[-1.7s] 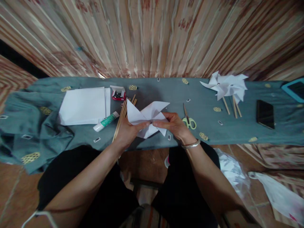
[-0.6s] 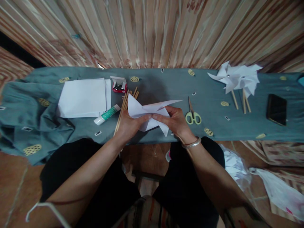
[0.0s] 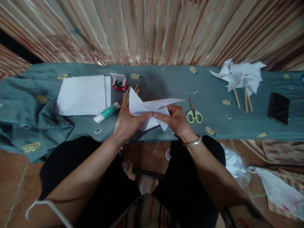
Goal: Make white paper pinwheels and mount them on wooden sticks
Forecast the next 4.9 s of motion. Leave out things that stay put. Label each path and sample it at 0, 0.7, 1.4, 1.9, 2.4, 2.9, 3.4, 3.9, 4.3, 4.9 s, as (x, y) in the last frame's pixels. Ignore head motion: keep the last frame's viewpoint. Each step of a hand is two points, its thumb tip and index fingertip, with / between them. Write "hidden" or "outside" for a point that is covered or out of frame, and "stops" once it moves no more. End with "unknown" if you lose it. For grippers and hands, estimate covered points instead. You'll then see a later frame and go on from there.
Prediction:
white paper pinwheel: (152, 113) (151, 113) (166, 104) (174, 107) (175, 107) (172, 108) (167, 108) (186, 124) (186, 128) (176, 128)
wooden stick: hidden hidden hidden hidden (129, 109) (127, 109) (128, 102) (159, 115) (161, 125) (160, 128)
left hand: (153, 113)/(148, 106) (151, 114)/(147, 108) (135, 97)/(139, 96) (132, 106)/(137, 101) (132, 100)/(135, 98) (130, 100)/(132, 101) (132, 94)/(134, 91) (161, 117)/(161, 119) (165, 124)/(164, 122) (161, 125)/(160, 126)
right hand: (152, 115)/(154, 112) (152, 115)/(153, 111) (168, 108)/(169, 103) (176, 109)/(177, 103) (177, 109)/(178, 103) (175, 111)/(176, 103) (170, 111)/(170, 104) (213, 122)/(189, 121) (189, 123)/(186, 118) (183, 123)/(181, 114)

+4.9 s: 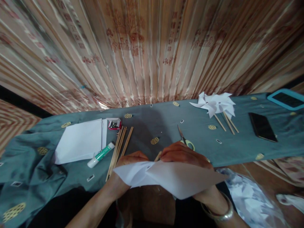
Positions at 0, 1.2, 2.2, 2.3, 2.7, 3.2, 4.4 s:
white paper pinwheel: (162, 174) (156, 146) (152, 146) (150, 147) (147, 151) (144, 150) (140, 150)
wooden stick: (151, 171) (146, 178) (145, 180) (143, 182) (140, 188) (133, 188) (129, 186)
left hand: (151, 168)/(152, 168) (155, 169)/(151, 168) (151, 166)/(150, 168) (149, 168)/(149, 169) (146, 174)/(147, 179) (141, 172)/(141, 181) (137, 172)/(137, 179)
right hand: (165, 170)/(161, 163) (157, 146)/(159, 144) (154, 147)/(156, 144) (153, 149)/(155, 146) (148, 152)/(150, 148) (145, 152)/(147, 147) (146, 147)/(146, 144)

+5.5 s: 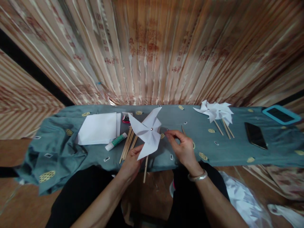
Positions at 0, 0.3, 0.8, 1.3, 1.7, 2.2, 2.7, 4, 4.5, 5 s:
white paper pinwheel: (151, 130) (142, 123) (148, 123) (156, 127) (156, 128) (158, 131) (154, 128) (153, 132) stops
wooden stick: (147, 158) (145, 152) (147, 152) (152, 156) (151, 155) (152, 155) (150, 152) (152, 151) (152, 156) (152, 156)
left hand: (154, 151)/(153, 149) (148, 142)/(148, 141) (151, 150)/(150, 149) (156, 155)/(154, 153) (154, 155)/(153, 149) (155, 155)/(154, 149) (155, 153)/(153, 151) (155, 154)/(153, 148) (155, 156)/(155, 155) (154, 156)/(150, 149)
right hand: (167, 135)/(165, 136) (142, 165)/(146, 168) (166, 135)/(165, 137) (164, 138)/(163, 132) (165, 142)/(163, 135) (169, 134)/(168, 130) (163, 142)/(161, 144) (163, 143)/(162, 139) (178, 130)/(179, 127) (171, 138)/(170, 131)

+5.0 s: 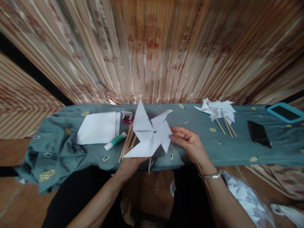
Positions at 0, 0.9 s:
left hand: (153, 155)/(149, 149) (158, 159)/(156, 158)
right hand: (170, 137)/(169, 131) (175, 131)/(176, 122)

